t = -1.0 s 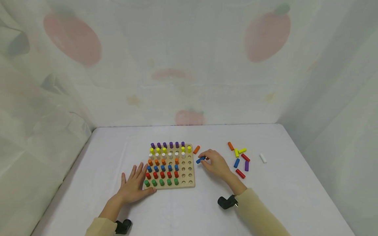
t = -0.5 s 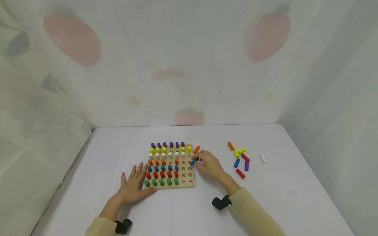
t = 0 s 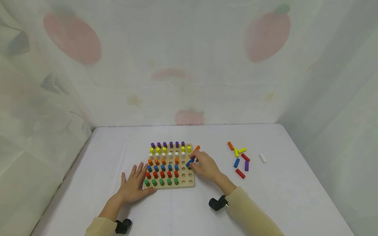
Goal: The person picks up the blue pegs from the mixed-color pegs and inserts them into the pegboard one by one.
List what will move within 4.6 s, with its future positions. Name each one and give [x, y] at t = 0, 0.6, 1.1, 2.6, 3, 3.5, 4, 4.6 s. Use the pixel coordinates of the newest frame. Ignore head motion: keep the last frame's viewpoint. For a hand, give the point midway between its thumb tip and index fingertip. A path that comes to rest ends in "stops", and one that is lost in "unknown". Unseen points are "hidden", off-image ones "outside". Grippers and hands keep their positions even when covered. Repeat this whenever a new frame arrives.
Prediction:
blue peg: [190, 163] [186, 164] [185, 166] stops
right hand: [185, 162] [181, 164] [179, 165] [178, 167] [180, 165] [190, 159] [202, 155] [218, 154]

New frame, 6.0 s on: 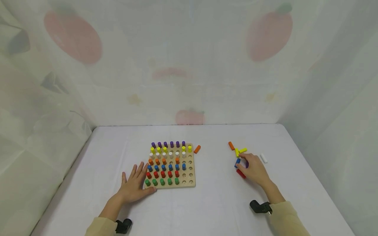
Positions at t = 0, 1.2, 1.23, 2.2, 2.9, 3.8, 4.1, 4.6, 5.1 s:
blue peg: [237, 163] [237, 162] [237, 162] [236, 160] [228, 157] [216, 157] [213, 158] [206, 157] [199, 158]
right hand: [235, 161] [234, 163] [234, 163] [233, 161] [223, 158] [209, 158] [207, 158] [199, 158] [194, 159]

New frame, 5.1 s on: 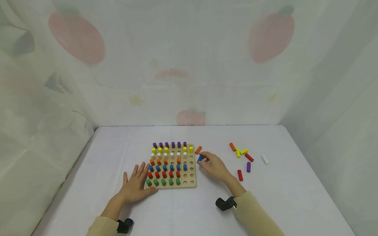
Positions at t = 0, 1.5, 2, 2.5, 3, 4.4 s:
blue peg: [200, 159] [198, 160] [196, 161] [193, 164] [192, 166] [192, 167]
right hand: [195, 159] [194, 158] [192, 161] [188, 164] [187, 166] [194, 165]

